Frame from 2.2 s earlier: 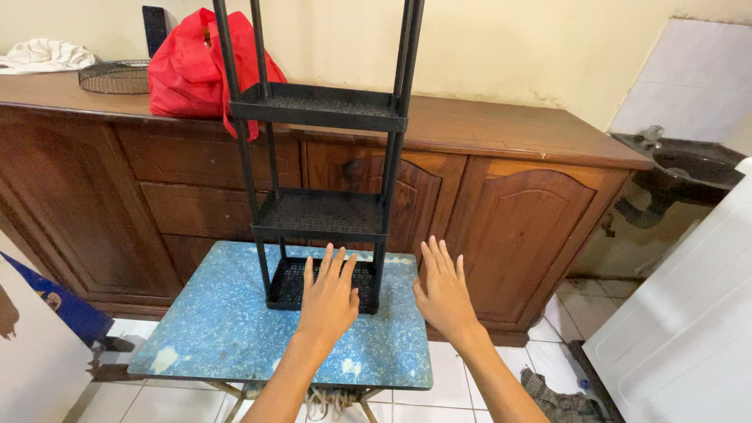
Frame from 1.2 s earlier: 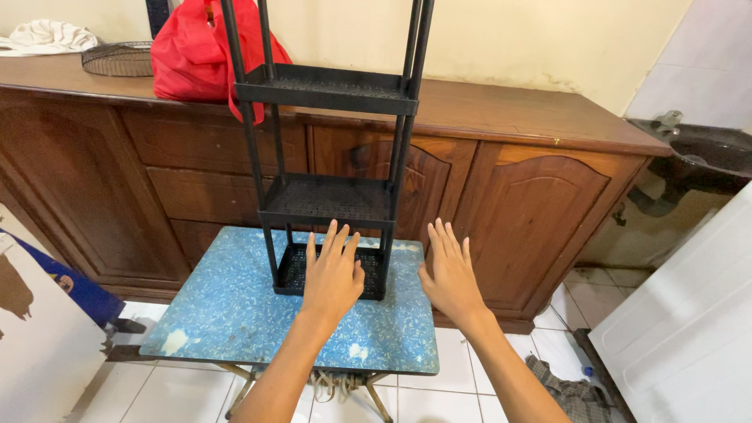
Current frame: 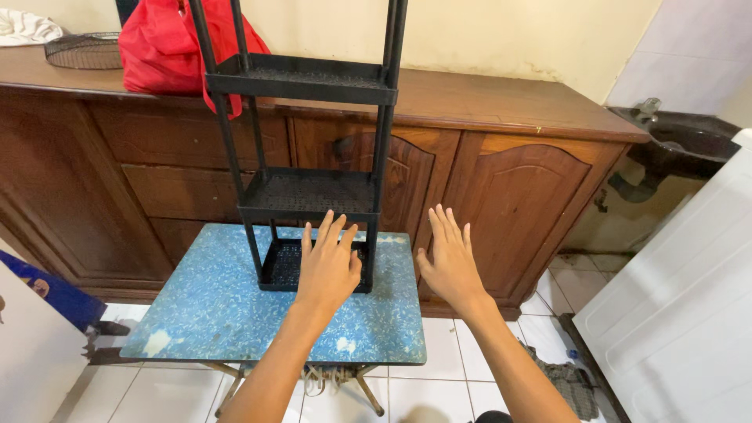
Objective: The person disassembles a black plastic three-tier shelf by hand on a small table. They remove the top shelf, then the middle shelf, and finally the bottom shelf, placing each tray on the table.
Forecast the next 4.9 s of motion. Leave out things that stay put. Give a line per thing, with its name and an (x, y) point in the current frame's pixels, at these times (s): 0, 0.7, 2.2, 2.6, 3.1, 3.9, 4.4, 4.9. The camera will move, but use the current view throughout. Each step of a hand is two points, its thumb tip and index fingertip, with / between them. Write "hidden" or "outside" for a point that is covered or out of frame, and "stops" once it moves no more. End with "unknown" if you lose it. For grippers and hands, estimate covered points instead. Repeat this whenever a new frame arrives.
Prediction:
left hand: (353, 254)/(352, 227) (345, 261)/(343, 237) (257, 288)/(250, 262) (288, 267)/(288, 253) (300, 266)/(302, 247) (299, 267)/(301, 237) (320, 204)/(332, 166) (324, 131)/(344, 78)
right hand: (421, 251)/(434, 210) (413, 260)/(422, 220) (318, 264)/(322, 232) (351, 245)/(341, 240) (362, 261)/(352, 237) (386, 254)/(388, 220) (386, 168)/(396, 133) (398, 100)/(403, 65)

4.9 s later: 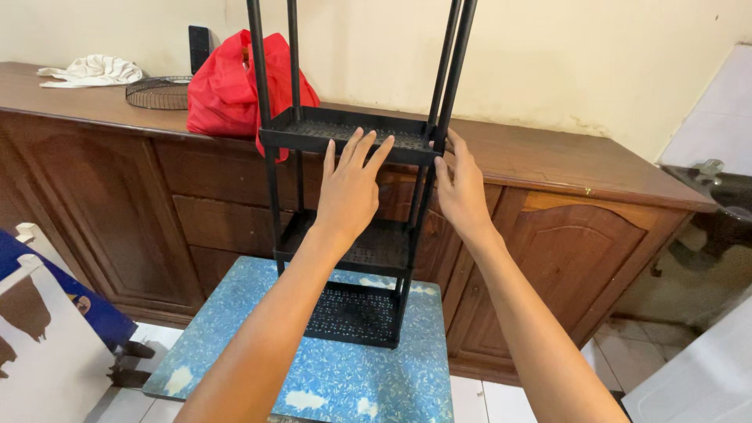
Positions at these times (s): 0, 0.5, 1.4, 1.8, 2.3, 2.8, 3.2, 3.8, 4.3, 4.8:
black plastic tiered shelf rack: (353, 136) (353, 136) (353, 136) (353, 136) (353, 136) (353, 139) (352, 139) (351, 141) (351, 136) (366, 149)
left hand: (367, 182)/(390, 137) (365, 191)/(390, 142) (313, 54)/outside (343, 97)/(357, 27) (394, 151)/(405, 106) (447, 153)/(439, 137) (454, 118)/(459, 97) (454, 130)/(458, 117) (412, 104)/(424, 109) (347, 77)/(364, 116)
right hand: (438, 157)/(445, 127) (437, 165)/(443, 133) (455, 54)/outside (473, 99)/(485, 16) (464, 149)/(480, 99) (443, 163)/(450, 141) (436, 160)/(440, 144) (432, 165)/(439, 150) (423, 170)/(436, 156) (371, 170)/(399, 130)

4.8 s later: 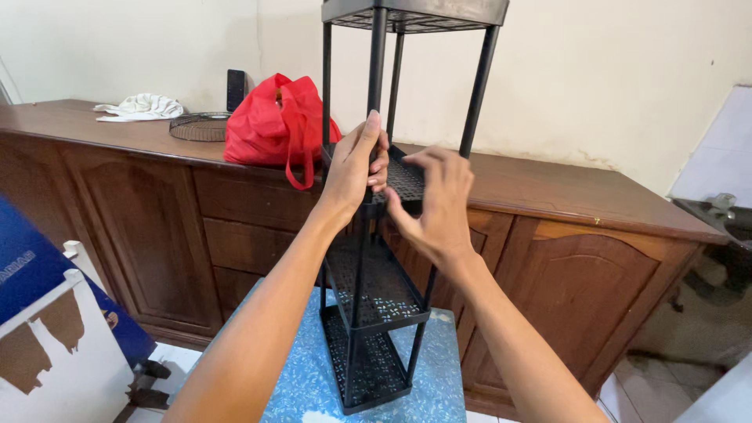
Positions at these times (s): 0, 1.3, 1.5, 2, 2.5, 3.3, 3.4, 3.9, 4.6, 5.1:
black plastic tiered shelf rack: (383, 176) (405, 175) (405, 175) (408, 174) (407, 174) (408, 177) (405, 176) (401, 176) (406, 182) (414, 182)
left hand: (370, 116)/(383, 148) (369, 111)/(390, 132) (377, 118)/(382, 145) (382, 112)/(382, 142) (379, 104)/(380, 144) (368, 124)/(385, 152) (366, 124)/(383, 154) (355, 126)/(371, 159) (336, 122)/(354, 155) (339, 126)/(353, 148)
right hand: (388, 195)/(414, 161) (357, 210)/(376, 207) (359, 212)/(372, 202) (361, 215)/(381, 210) (359, 217)/(373, 204) (353, 217)/(384, 212) (358, 217)/(386, 209) (457, 169)/(446, 158) (437, 192)/(429, 204) (416, 200)/(410, 199)

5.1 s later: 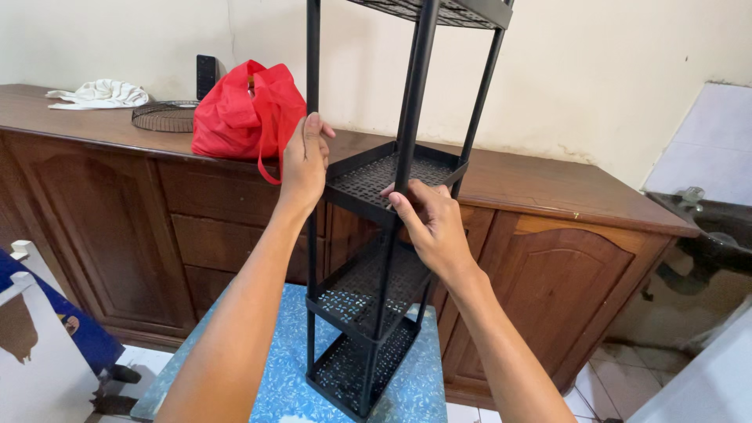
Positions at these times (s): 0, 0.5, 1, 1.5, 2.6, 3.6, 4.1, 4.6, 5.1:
black plastic tiered shelf rack: (390, 179) (394, 177) (393, 176) (398, 178) (411, 182) stops
left hand: (313, 117)/(329, 141) (313, 120)/(322, 120) (341, 144)/(309, 126) (362, 110)/(374, 142) (365, 107)/(360, 146) (356, 116)/(371, 131) (358, 120)/(358, 134) (332, 107)/(352, 144) (349, 108)/(355, 126)
right hand: (394, 196)/(388, 195) (376, 215)/(380, 204) (352, 211)/(369, 199) (362, 218)/(374, 198) (349, 212)/(370, 196) (344, 216)/(368, 202) (353, 214)/(364, 196) (338, 216)/(358, 203) (347, 217)/(356, 201)

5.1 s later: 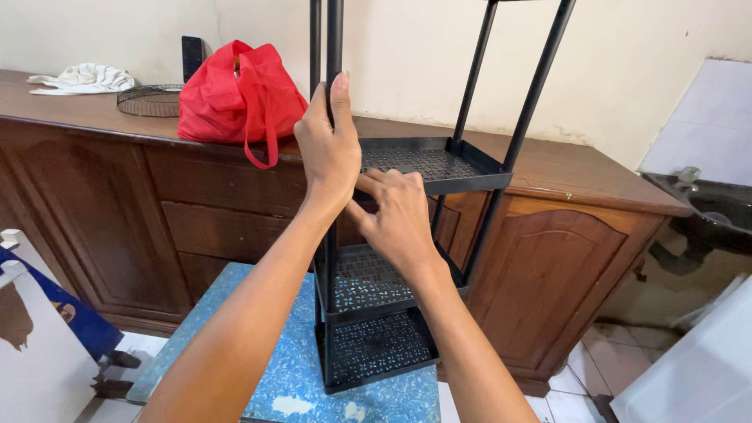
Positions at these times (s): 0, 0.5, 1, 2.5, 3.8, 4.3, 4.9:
left hand: (340, 84)/(347, 104) (337, 113)/(357, 121) (347, 110)/(350, 96) (325, 149)/(345, 147) (368, 162)/(352, 165) (373, 173)/(367, 163) (368, 171)/(363, 158)
right hand: (340, 200)/(349, 184) (330, 198)/(344, 183) (338, 199)/(347, 181) (325, 209)/(350, 191) (447, 211)/(485, 157) (445, 208)/(477, 143) (379, 172)/(382, 173)

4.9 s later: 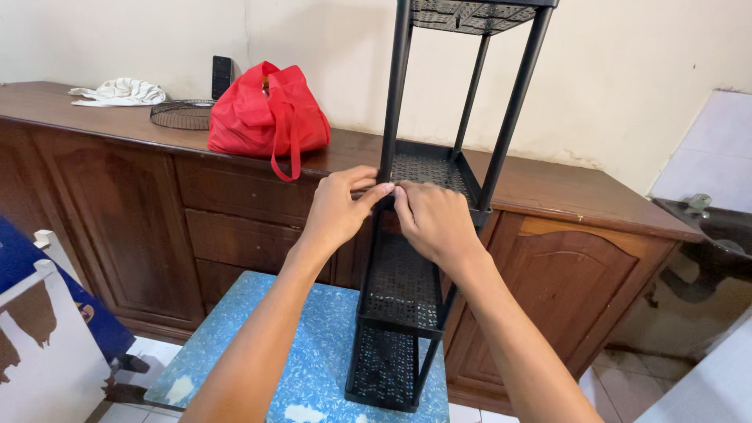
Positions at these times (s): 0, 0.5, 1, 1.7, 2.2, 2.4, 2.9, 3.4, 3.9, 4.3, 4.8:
black plastic tiered shelf rack: (431, 177) (430, 179) (425, 177) (427, 177) (428, 182) (424, 180) (421, 181) (422, 185) (421, 181) (421, 176) (403, 191)
left hand: (388, 188)/(383, 175) (385, 182)/(392, 165) (380, 167)/(384, 155) (379, 179)/(383, 165) (388, 188)/(381, 159) (386, 188)/(382, 160) (372, 180)/(371, 154) (358, 172)/(335, 135) (456, 202)/(442, 189) (449, 205)/(435, 203) (343, 194)/(331, 198)
right hand: (398, 189)/(401, 189) (388, 200)/(388, 194) (381, 202)/(380, 186) (385, 201)/(394, 190) (511, 192)/(511, 166) (489, 203)/(464, 189) (467, 213)/(459, 197) (433, 253)/(445, 192) (438, 228)/(456, 182) (449, 217)/(451, 195) (448, 219)/(454, 192)

